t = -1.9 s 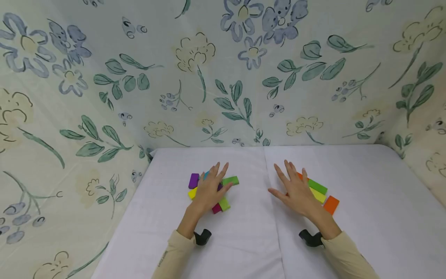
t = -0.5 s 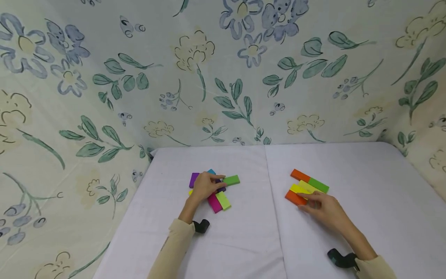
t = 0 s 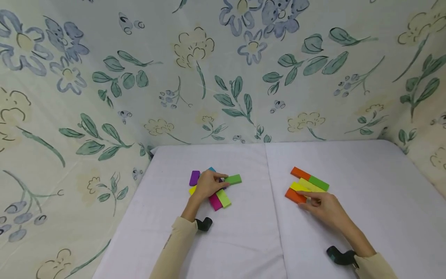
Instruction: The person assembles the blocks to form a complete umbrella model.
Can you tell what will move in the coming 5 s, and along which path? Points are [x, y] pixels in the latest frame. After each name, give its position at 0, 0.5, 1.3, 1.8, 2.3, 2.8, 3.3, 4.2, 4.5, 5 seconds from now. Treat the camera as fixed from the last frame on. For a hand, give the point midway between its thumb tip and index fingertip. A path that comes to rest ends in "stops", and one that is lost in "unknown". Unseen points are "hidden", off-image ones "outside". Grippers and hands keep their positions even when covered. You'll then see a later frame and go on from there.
green block: [233, 180] [236, 180] [239, 186] [239, 186] [240, 186] [242, 187] [242, 189] [250, 179] [252, 179] [254, 179]
orange block: [295, 197] [295, 197] [295, 197] [295, 198] [295, 199] [296, 200] [295, 200] [288, 199] [282, 197] [262, 195]
left hand: [232, 181] [235, 183] [239, 189] [240, 188] [244, 188] [246, 189] [247, 190] [256, 179] stops
right hand: [304, 201] [304, 200] [302, 199] [302, 199] [300, 201] [300, 201] [299, 201] [293, 200] [285, 199] [265, 197]

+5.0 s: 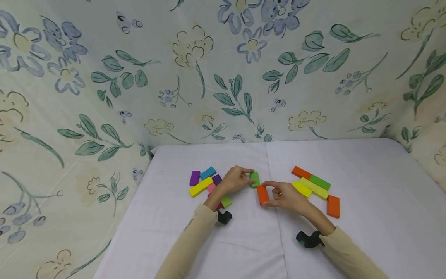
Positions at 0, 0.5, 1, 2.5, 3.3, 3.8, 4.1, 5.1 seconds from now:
short yellow block: [302, 189] [302, 189] [302, 189] [299, 188] [298, 197] [299, 197] [298, 199] [261, 212]
left hand: [259, 177] [259, 177] [259, 177] [260, 189] stops
right hand: [266, 197] [261, 196] [260, 197] [309, 190] [309, 197] [303, 198] [302, 200] [266, 214]

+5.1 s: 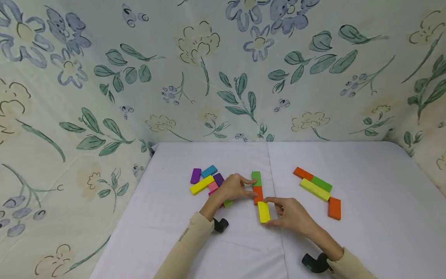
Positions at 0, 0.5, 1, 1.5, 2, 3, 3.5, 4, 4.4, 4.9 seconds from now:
long pale yellow block: [315, 189] [315, 189] [315, 189] [315, 189] [312, 187] [309, 190] [304, 189] [301, 188] [290, 177] [272, 167]
right hand: [268, 214] [263, 218] [263, 218] [265, 216] [311, 189] [316, 194] [312, 192] [308, 190] [297, 179] [278, 168]

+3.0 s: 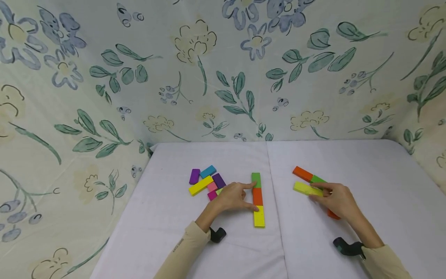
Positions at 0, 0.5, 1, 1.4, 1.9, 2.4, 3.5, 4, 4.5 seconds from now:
long pale yellow block: [308, 190] [303, 188] [300, 188] [289, 177] [271, 167] [267, 169] stops
right hand: [316, 193] [312, 191] [308, 189] [296, 178] [278, 168] [273, 170] [263, 171] [261, 174] [261, 174]

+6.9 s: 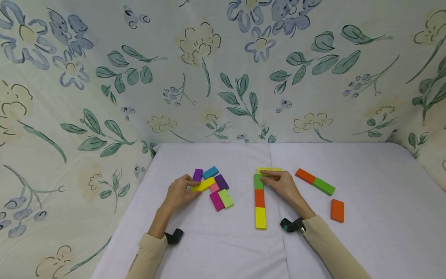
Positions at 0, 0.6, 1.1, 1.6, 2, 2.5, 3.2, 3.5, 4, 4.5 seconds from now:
long bright yellow block: [203, 185] [200, 183] [218, 172] [236, 167] [242, 169] [242, 171] [245, 171] stops
left hand: [204, 188] [200, 186] [217, 174] [236, 168] [241, 170] [242, 170] [246, 168] [247, 169] [249, 170] [254, 171]

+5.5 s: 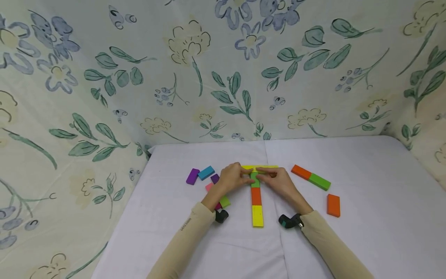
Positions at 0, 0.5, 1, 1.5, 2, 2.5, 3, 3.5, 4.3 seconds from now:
green block: [320, 181] [320, 181] [320, 182] [322, 179] [321, 180] [321, 180] [318, 178] [298, 164] [285, 163]
right hand: [260, 173] [289, 169] [319, 177] [323, 178] [326, 181] [325, 181] [321, 179] [300, 166] [289, 164]

